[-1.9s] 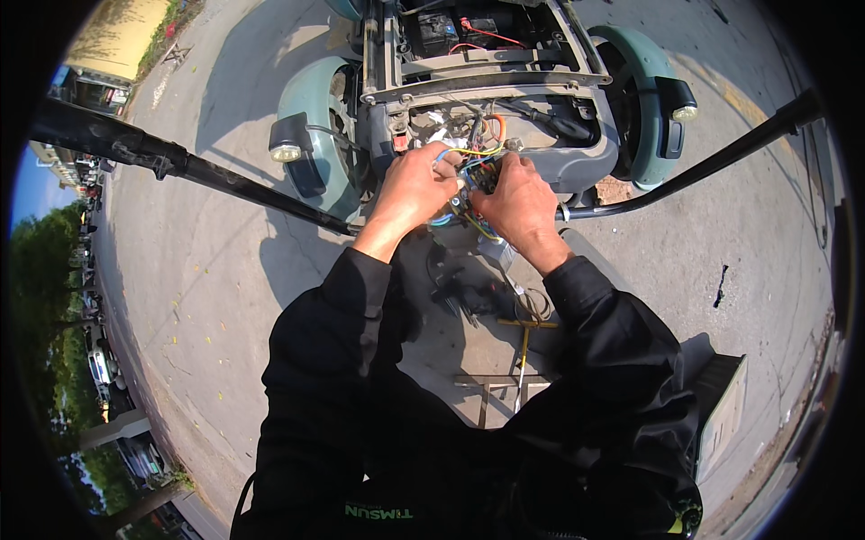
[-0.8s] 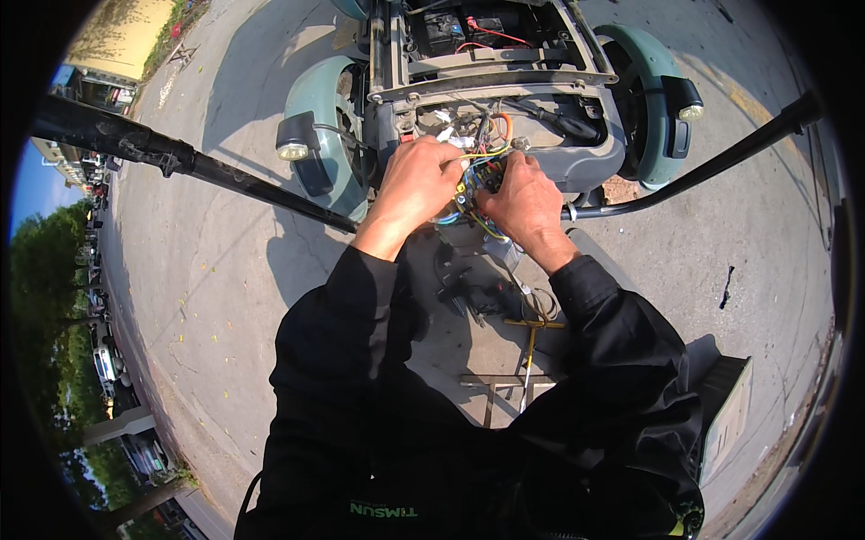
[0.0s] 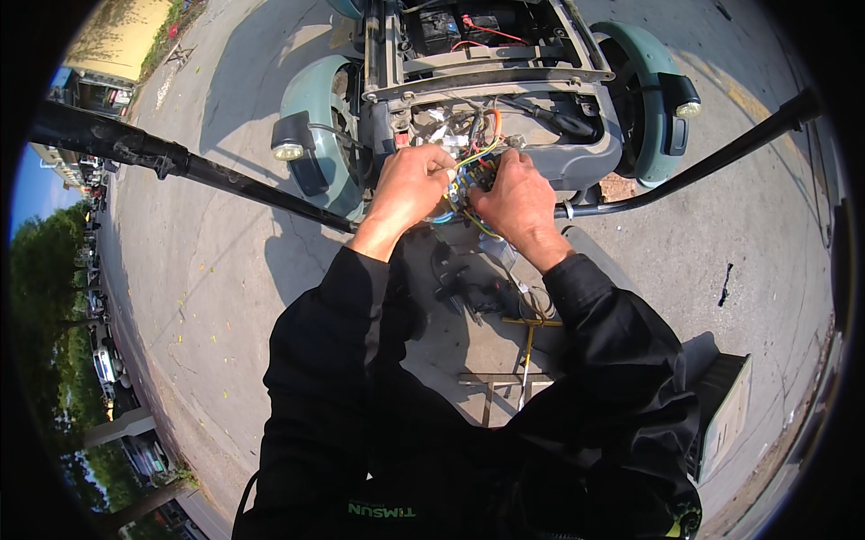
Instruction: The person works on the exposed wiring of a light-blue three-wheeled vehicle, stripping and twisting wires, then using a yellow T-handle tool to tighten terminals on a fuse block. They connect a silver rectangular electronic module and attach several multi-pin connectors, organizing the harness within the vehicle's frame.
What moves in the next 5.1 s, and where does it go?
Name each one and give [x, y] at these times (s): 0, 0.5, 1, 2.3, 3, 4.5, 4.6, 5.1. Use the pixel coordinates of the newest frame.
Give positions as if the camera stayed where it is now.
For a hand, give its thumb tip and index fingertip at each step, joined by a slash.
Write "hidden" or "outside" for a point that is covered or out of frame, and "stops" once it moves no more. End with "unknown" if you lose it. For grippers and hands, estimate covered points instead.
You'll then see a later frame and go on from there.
left hand: [449, 173]/[451, 169] [447, 179]/[446, 173] [443, 185]/[441, 177] [448, 190]/[450, 182] [441, 196]/[446, 184] [445, 194]/[446, 171] [445, 193]/[448, 171] [448, 185]/[447, 178]
right hand: [483, 191]/[505, 167] [476, 191]/[504, 169] [472, 191]/[504, 169] [473, 190]/[503, 168] [476, 190]/[503, 166] [466, 201]/[503, 174] stops

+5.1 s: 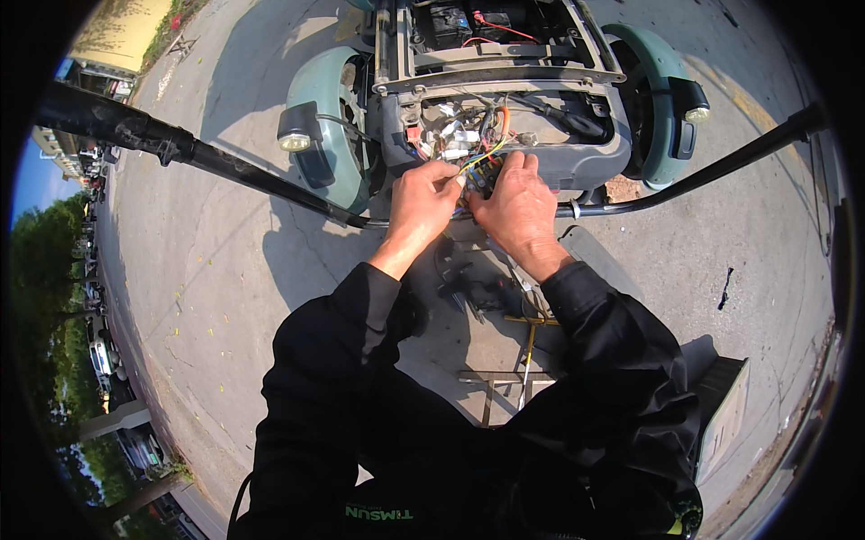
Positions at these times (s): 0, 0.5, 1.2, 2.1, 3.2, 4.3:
small metal nut: hidden hidden hidden [562, 258] [564, 259] [590, 190]
left hand: [456, 181]/[455, 174] [454, 177]/[451, 173] [466, 184]/[476, 168] [460, 181]/[471, 166] [457, 190]/[472, 171] [476, 176]/[484, 163]
right hand: [469, 195]/[510, 169] [475, 193]/[509, 169] [487, 189]/[514, 165] [627, 167]/[632, 167] [563, 265]/[563, 260] [613, 182]/[618, 175]

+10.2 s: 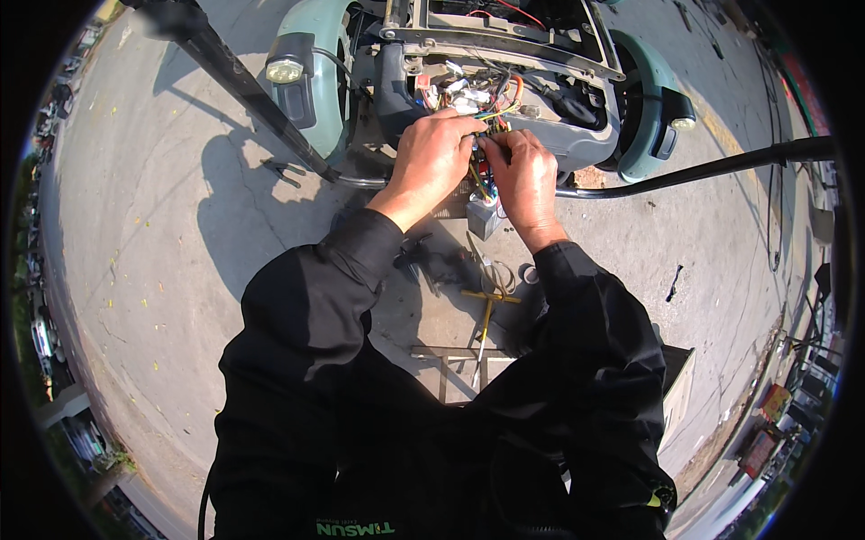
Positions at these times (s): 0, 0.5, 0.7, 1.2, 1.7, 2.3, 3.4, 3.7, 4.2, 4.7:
small metal nut: [512, 230] [512, 230] [512, 230] [512, 230] [512, 234] [559, 231] [477, 142] stops
right hand: [486, 144]/[494, 140] [492, 152]/[492, 144] [492, 148]/[492, 141] [573, 137]/[574, 148] [511, 242]/[511, 232] [565, 225]/[563, 225] [480, 149]/[482, 143] stops

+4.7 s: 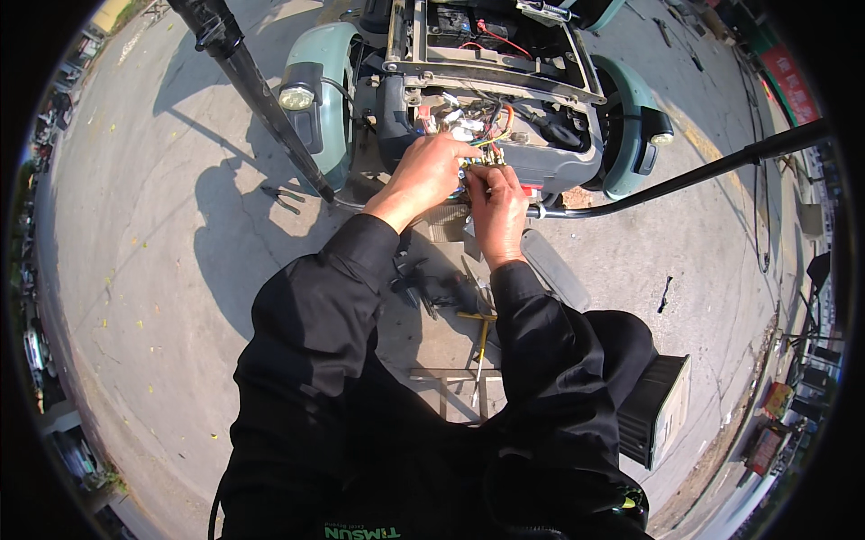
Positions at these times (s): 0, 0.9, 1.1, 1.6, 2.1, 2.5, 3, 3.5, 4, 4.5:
small metal nut: [499, 253] [499, 253] [499, 253] [499, 253] [499, 253] [502, 250] [558, 245] [483, 176] [459, 171] [462, 177]
left hand: [456, 158]/[474, 151] [450, 158]/[472, 150] [453, 160]/[474, 151] [447, 156]/[468, 151] [436, 166]/[460, 155] [436, 169]/[454, 161] [451, 161]/[465, 153] [460, 161]/[460, 155] stops
right hand: [470, 176]/[478, 170] [469, 175]/[476, 171] [472, 176]/[477, 173] [462, 174]/[472, 175] [503, 267]/[510, 266] [485, 259]/[495, 257] [559, 244]/[558, 240] [487, 181]/[488, 173] [471, 183]/[469, 172] [466, 181]/[475, 182]

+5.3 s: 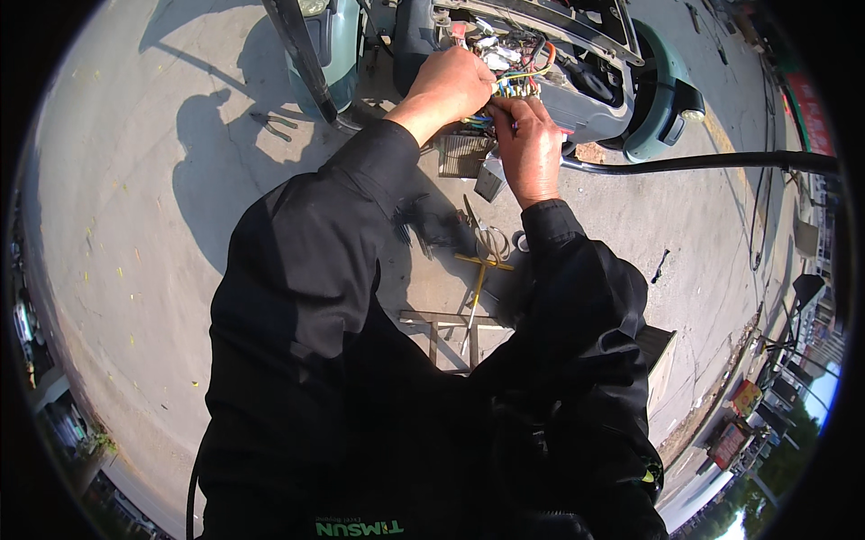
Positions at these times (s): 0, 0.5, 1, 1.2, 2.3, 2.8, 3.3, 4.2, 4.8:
yellow T-handle socket wrench: [477, 290] [477, 290] [471, 296] [474, 306] [686, 187] [659, 174] [649, 170] [643, 155] [633, 179]
left hand: [489, 87]/[487, 84] [504, 85]/[517, 57] [477, 93]/[477, 85] [468, 90]/[476, 81] [521, 133]/[500, 108] [561, 121]/[599, 141] [560, 118]/[592, 136] [565, 102]/[588, 124] [567, 111]/[581, 135]
right hand: [493, 111]/[496, 106] [544, 214]/[524, 225] [459, 301]/[461, 306] [454, 310]/[464, 320] [645, 153]/[631, 142] [614, 146]/[609, 139] [605, 143]/[609, 136] [593, 139]/[602, 129] [654, 221]/[679, 195]

